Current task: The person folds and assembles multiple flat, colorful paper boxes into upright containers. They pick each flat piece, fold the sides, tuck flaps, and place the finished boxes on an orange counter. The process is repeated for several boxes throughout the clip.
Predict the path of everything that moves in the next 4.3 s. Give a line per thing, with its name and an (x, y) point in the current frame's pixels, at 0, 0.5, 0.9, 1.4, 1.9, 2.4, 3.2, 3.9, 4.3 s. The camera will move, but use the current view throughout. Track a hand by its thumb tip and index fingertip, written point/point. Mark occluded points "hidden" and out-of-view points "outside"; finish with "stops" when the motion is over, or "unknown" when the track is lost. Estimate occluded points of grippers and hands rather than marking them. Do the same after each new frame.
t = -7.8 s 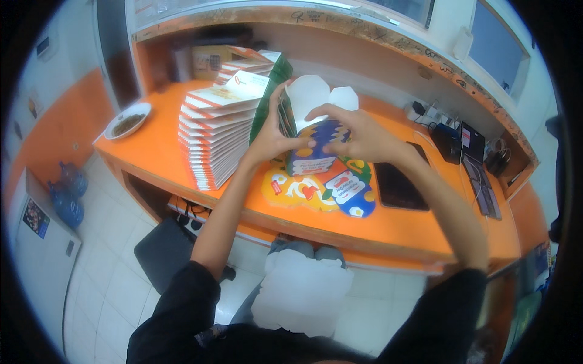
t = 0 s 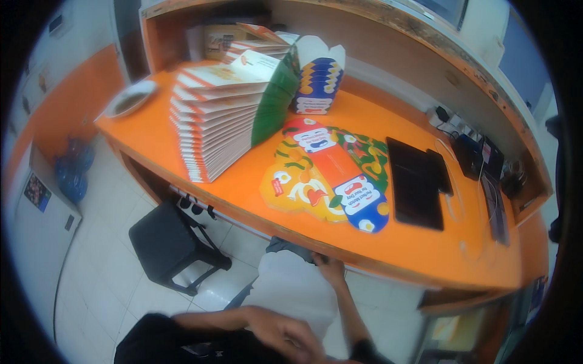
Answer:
foldable colorful paper box: (291, 289) (277, 301) (273, 305) (278, 304) (278, 306) (275, 288) (281, 294) (286, 290) (261, 264)
left hand: (300, 357)/(311, 362) (270, 285)/(263, 257) (264, 272)/(257, 262) (279, 277)/(275, 268) (285, 272)/(278, 263) (279, 249)/(275, 236) (258, 267)/(259, 256) (289, 295)/(287, 264) (239, 349)/(247, 264)
right hand: (311, 255)/(316, 250) (281, 270)/(290, 255) (277, 272)/(282, 265) (297, 262)/(301, 259) (294, 268)/(301, 265) (306, 259)/(308, 261) (313, 264)/(323, 258) (334, 345)/(297, 288) (244, 303)/(277, 243)

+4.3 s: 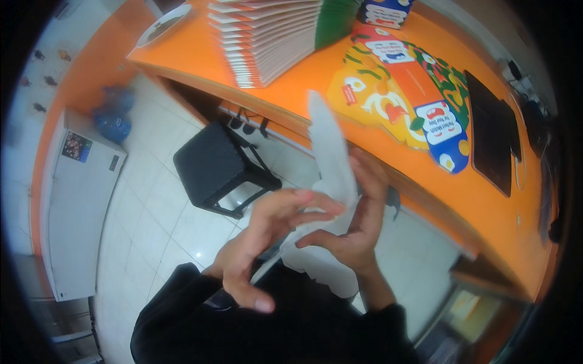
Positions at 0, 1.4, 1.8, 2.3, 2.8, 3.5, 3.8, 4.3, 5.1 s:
foldable colorful paper box: (326, 191) (314, 203) (298, 170) (289, 132) (264, 129) (285, 107) (271, 140) (335, 167) (298, 224)
left hand: (280, 304)/(309, 190) (304, 212)/(313, 189) (306, 276)/(311, 248) (303, 275)/(316, 240) (302, 247)/(316, 210) (287, 230)/(265, 185) (303, 247)/(293, 196) (312, 246)/(315, 203) (247, 268)/(334, 162)
right hand: (294, 240)/(349, 164) (347, 234)/(356, 222) (314, 262)/(337, 244) (313, 270)/(347, 263) (323, 239)/(343, 228) (317, 242)/(328, 230) (320, 249)/(362, 216) (317, 238)/(369, 165) (333, 245)/(350, 140)

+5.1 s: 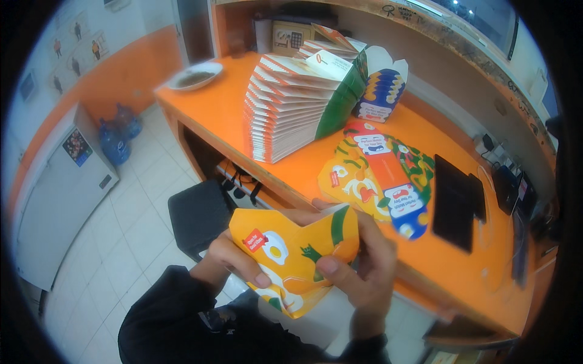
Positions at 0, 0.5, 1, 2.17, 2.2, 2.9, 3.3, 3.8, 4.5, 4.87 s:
foldable colorful paper box: (293, 255) (271, 245) (315, 230) (307, 300) (307, 299) (317, 302) (309, 296) (310, 301) (310, 301) (323, 308)
left hand: (253, 281)/(319, 222) (270, 325)/(296, 313) (309, 233)/(320, 208) (321, 278)/(330, 286) (323, 279)/(329, 285) (329, 284)/(326, 284) (320, 275)/(324, 276) (319, 282)/(328, 276) (315, 308)/(325, 286) (333, 278)/(341, 297)
right hand: (315, 264)/(331, 207) (308, 316)/(283, 301) (361, 239)/(354, 221) (355, 279)/(344, 283) (354, 280)/(345, 284) (365, 285)/(353, 292) (358, 277)/(349, 268) (360, 274)/(351, 268) (373, 287)/(349, 294) (365, 302)/(356, 305)

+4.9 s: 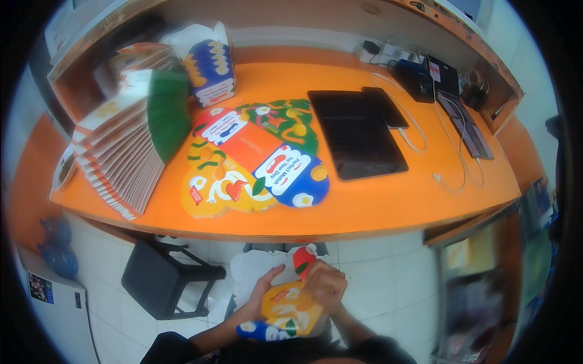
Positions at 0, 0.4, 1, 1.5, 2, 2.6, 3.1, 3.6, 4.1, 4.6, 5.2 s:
foldable colorful paper box: (286, 308) (276, 315) (281, 305) (263, 299) (271, 318) (249, 305) (250, 314) (262, 311) (272, 314) (259, 303) (266, 290)
left hand: (281, 271)/(301, 281) (287, 302)/(294, 293) (290, 307)/(292, 279) (270, 343)/(273, 334) (269, 329)/(268, 322) (244, 295)/(243, 285) (241, 297)/(246, 284) (250, 289)/(253, 274) (265, 291)/(268, 276) (255, 278)/(257, 271) (271, 287)/(265, 277)
right hand: (313, 288)/(311, 292) (300, 297)/(304, 286) (295, 288)/(307, 247) (281, 328)/(285, 280) (290, 309)/(287, 295) (265, 287)/(255, 272) (262, 298)/(253, 297) (277, 286)/(266, 288) (290, 290)/(286, 295) (270, 280)/(264, 273) (277, 272)/(271, 260)

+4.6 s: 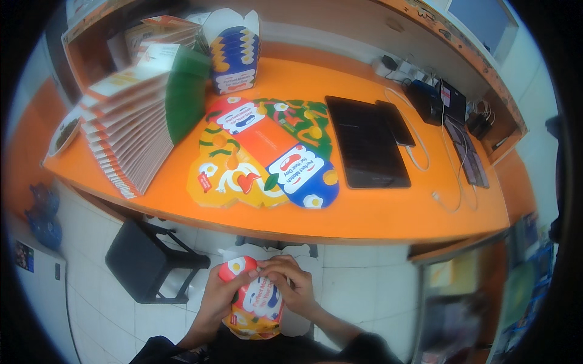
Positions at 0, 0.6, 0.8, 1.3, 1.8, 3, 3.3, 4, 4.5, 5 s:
foldable colorful paper box: (253, 298) (262, 286) (258, 285) (257, 290) (264, 288) (265, 290) (264, 292) (236, 290) (242, 284) (251, 266)
left hand: (253, 272)/(254, 266) (268, 283)/(262, 272) (266, 283)/(259, 271) (267, 284)/(260, 279) (273, 288)/(267, 277) (269, 278)/(262, 271) (265, 284)/(263, 275) (237, 279)/(238, 263) (248, 294)/(241, 277) (262, 296)/(262, 283)
right hand: (267, 277)/(262, 269) (274, 269)/(270, 256) (271, 268)/(267, 255) (270, 281)/(267, 265) (283, 273)/(279, 262) (278, 274)/(277, 259) (275, 275)/(277, 265) (256, 264)/(258, 248) (273, 274)/(262, 259) (270, 279)/(273, 279)

